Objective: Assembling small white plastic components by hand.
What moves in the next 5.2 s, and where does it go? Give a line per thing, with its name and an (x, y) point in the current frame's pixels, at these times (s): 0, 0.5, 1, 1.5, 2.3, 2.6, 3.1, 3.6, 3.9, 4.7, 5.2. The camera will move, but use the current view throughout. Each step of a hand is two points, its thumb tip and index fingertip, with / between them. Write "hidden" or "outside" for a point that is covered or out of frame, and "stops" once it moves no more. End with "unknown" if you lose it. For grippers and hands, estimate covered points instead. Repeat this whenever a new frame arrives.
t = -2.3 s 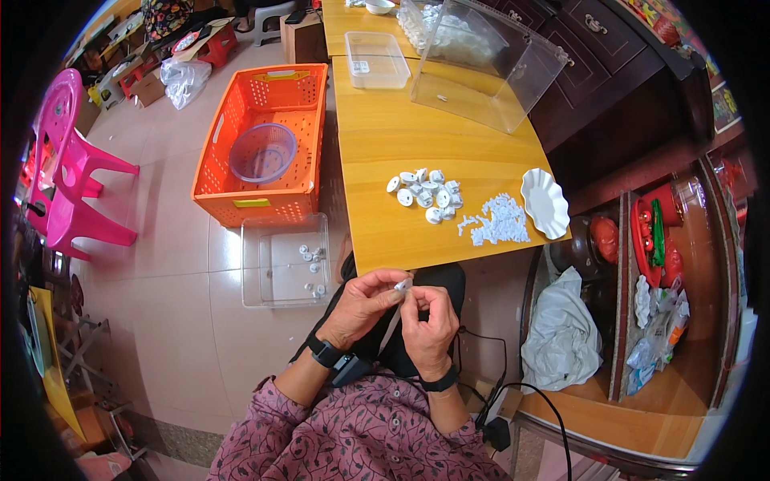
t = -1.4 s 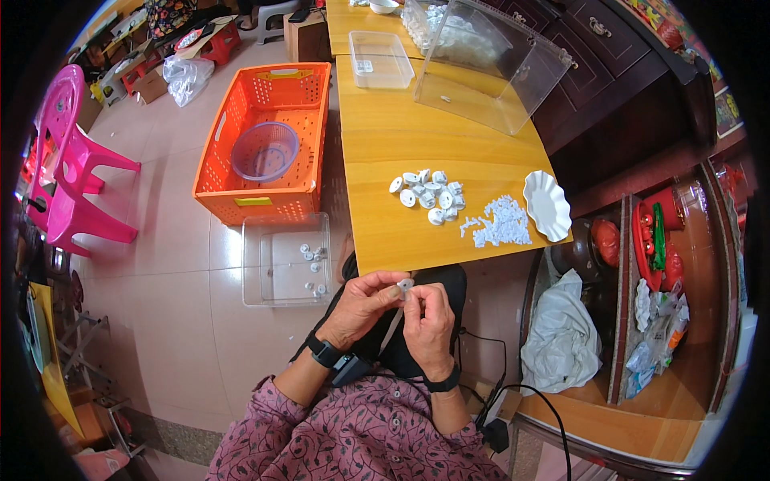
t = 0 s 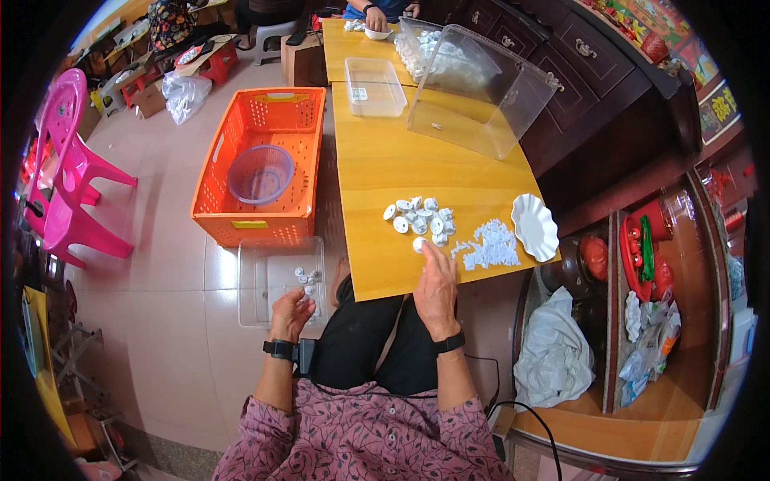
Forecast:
white round plastic cap: (420, 244) (391, 265) (381, 287) (382, 284) (379, 287) (382, 286) (384, 291) (393, 298) (396, 301) stops
left hand: (300, 287)/(302, 289) (363, 286)/(356, 269) (378, 290)/(378, 277) (379, 290)/(377, 279) (378, 292)/(374, 285) (378, 290)/(377, 284) (370, 288)/(378, 283) (376, 295)/(386, 285) (381, 302)/(390, 290) (383, 306)/(391, 289) (388, 311)/(393, 292)
right hand: (428, 270)/(427, 243) (407, 287)/(400, 264) (429, 286)/(428, 268) (442, 288)/(444, 266) (428, 294)/(424, 277) (427, 292)/(427, 284) (417, 300)/(418, 293) (404, 309)/(412, 295) stops

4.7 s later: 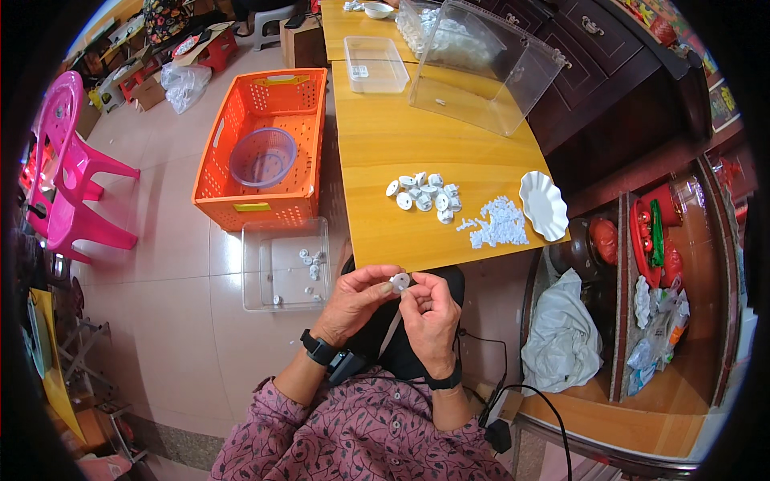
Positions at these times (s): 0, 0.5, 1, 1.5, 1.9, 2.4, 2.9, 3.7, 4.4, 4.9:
white round plastic cap: (401, 283) (400, 283) (397, 285) (397, 284) (397, 284) (397, 284) (395, 285) (321, 258) (300, 271) (285, 281)
white round plastic cap: (445, 216) (445, 216) (445, 216) (445, 216) (445, 216) (445, 216) (445, 216) (445, 216) (410, 243) (392, 256)

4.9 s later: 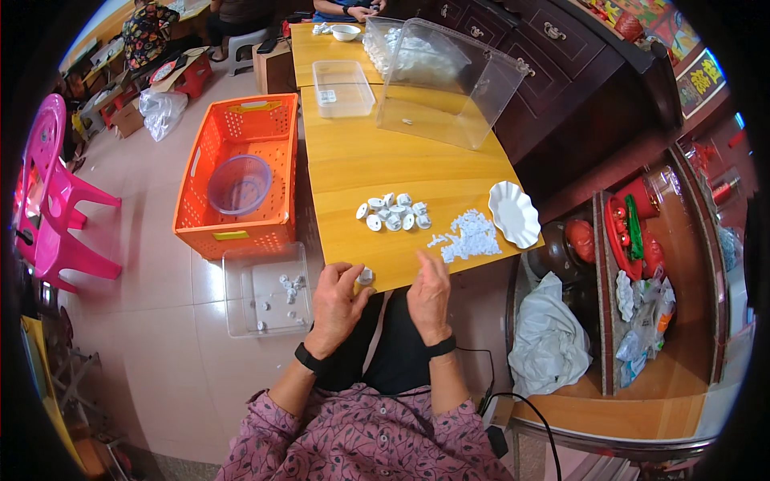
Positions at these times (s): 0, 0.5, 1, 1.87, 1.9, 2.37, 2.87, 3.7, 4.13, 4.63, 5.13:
white round plastic cap: (366, 277) (366, 278) (368, 278) (366, 284) (366, 284) (366, 284) (370, 293) (371, 299) (375, 304) (375, 307) (375, 311)
left hand: (367, 290)/(361, 266) (369, 288)/(363, 267) (372, 289)/(365, 268) (368, 288)/(364, 275) (368, 288)/(364, 275) (366, 291)/(363, 279) (365, 293)/(374, 281) (358, 297)/(368, 283) (364, 305)/(371, 290) (367, 309)/(374, 293) (373, 315)/(380, 301)
right hand: (422, 271)/(418, 251) (423, 271)/(417, 256) (417, 280)/(415, 266) (408, 290)/(407, 275) (409, 290)/(407, 276) (408, 290)/(410, 287) (397, 300)/(396, 295) (387, 308)/(389, 307) (387, 309)/(389, 308) stops

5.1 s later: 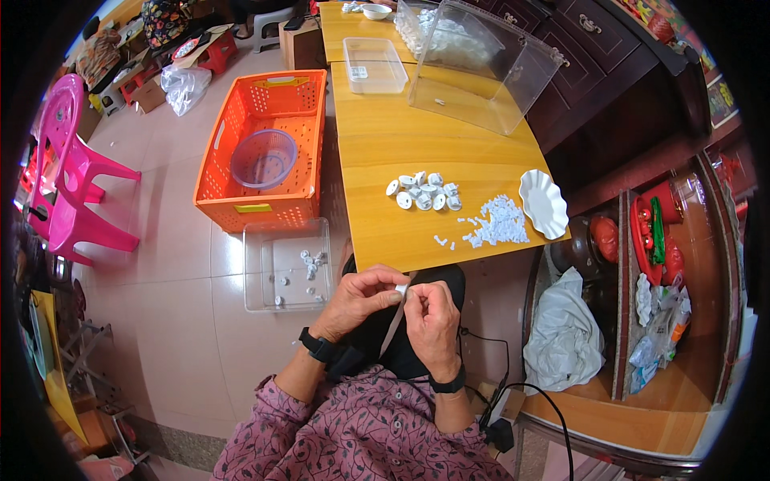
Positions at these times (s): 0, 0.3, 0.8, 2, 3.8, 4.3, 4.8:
white round plastic cap: (404, 200) (404, 200) (404, 200) (404, 200) (399, 205) (401, 224) (395, 237)
left hand: (398, 296)/(406, 281) (396, 297)/(404, 283) (393, 286)/(400, 277) (385, 288)/(392, 280) (308, 271)/(309, 268) (370, 251)/(368, 242) (396, 254)/(395, 233)
right hand: (410, 294)/(418, 293) (407, 296)/(415, 294) (409, 294)/(414, 294) (399, 288)/(400, 289) (407, 231)/(406, 208) (409, 252)/(405, 234) (402, 275)/(399, 263)

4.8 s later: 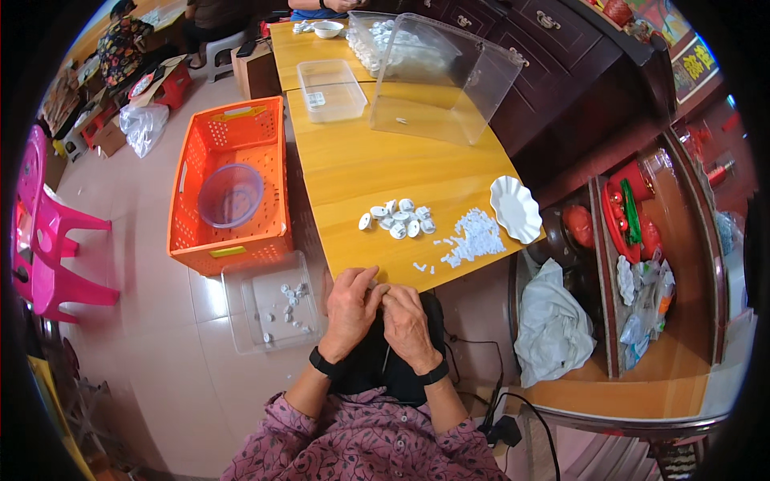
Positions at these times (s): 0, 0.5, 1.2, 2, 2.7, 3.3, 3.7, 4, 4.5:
white round plastic cap: (375, 273) (370, 287) (358, 286) (361, 297) (378, 304) (383, 307) stops
tiny white plastic pin: (416, 266) (416, 264) (398, 278) (394, 291) (406, 300) (397, 307) (393, 307) (393, 312) hidden
left hand: (378, 286)/(374, 266) (374, 295)/(371, 275) (361, 295)/(358, 278) (357, 306)/(357, 284) (374, 312)/(376, 293) (385, 315)/(385, 299) (387, 315)/(389, 305) (386, 310)/(386, 308) (381, 306)/(382, 308)
right hand: (387, 306)/(382, 294) (417, 281)/(417, 265) (405, 295)/(405, 278) (403, 303)/(401, 293) (407, 302)/(412, 299) (403, 310)/(406, 310) (401, 309)/(404, 310) (399, 312)/(399, 311) (392, 313)/(392, 312)

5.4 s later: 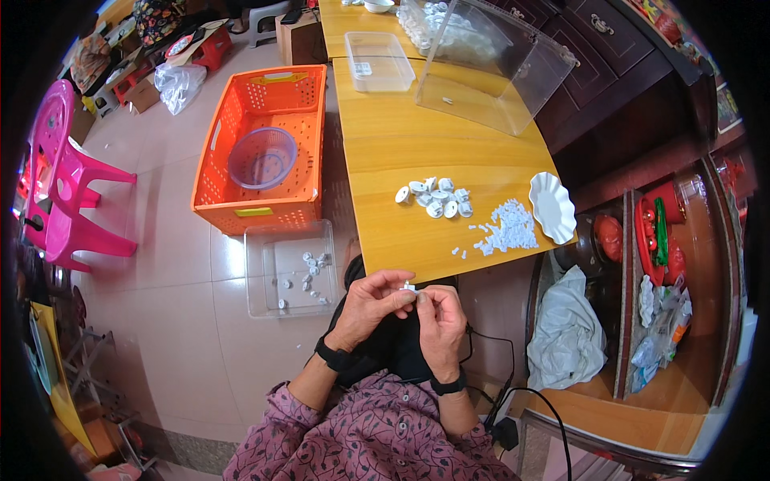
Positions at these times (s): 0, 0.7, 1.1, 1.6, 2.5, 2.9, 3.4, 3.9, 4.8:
left hand: (407, 295)/(411, 275) (397, 288)/(413, 279) (393, 288)/(406, 276) (393, 291)/(400, 279) (398, 299)/(400, 282) (394, 295)/(397, 282) (396, 298)/(398, 284) (397, 304)/(397, 286) (302, 267)/(306, 267)
right hand: (421, 296)/(424, 296) (426, 295)/(431, 293) (423, 300)/(429, 295) (413, 299)/(419, 296) (410, 301)/(417, 297) (407, 302)/(414, 298) (410, 301)/(416, 299) (406, 302)/(412, 300) (439, 244)/(449, 218)

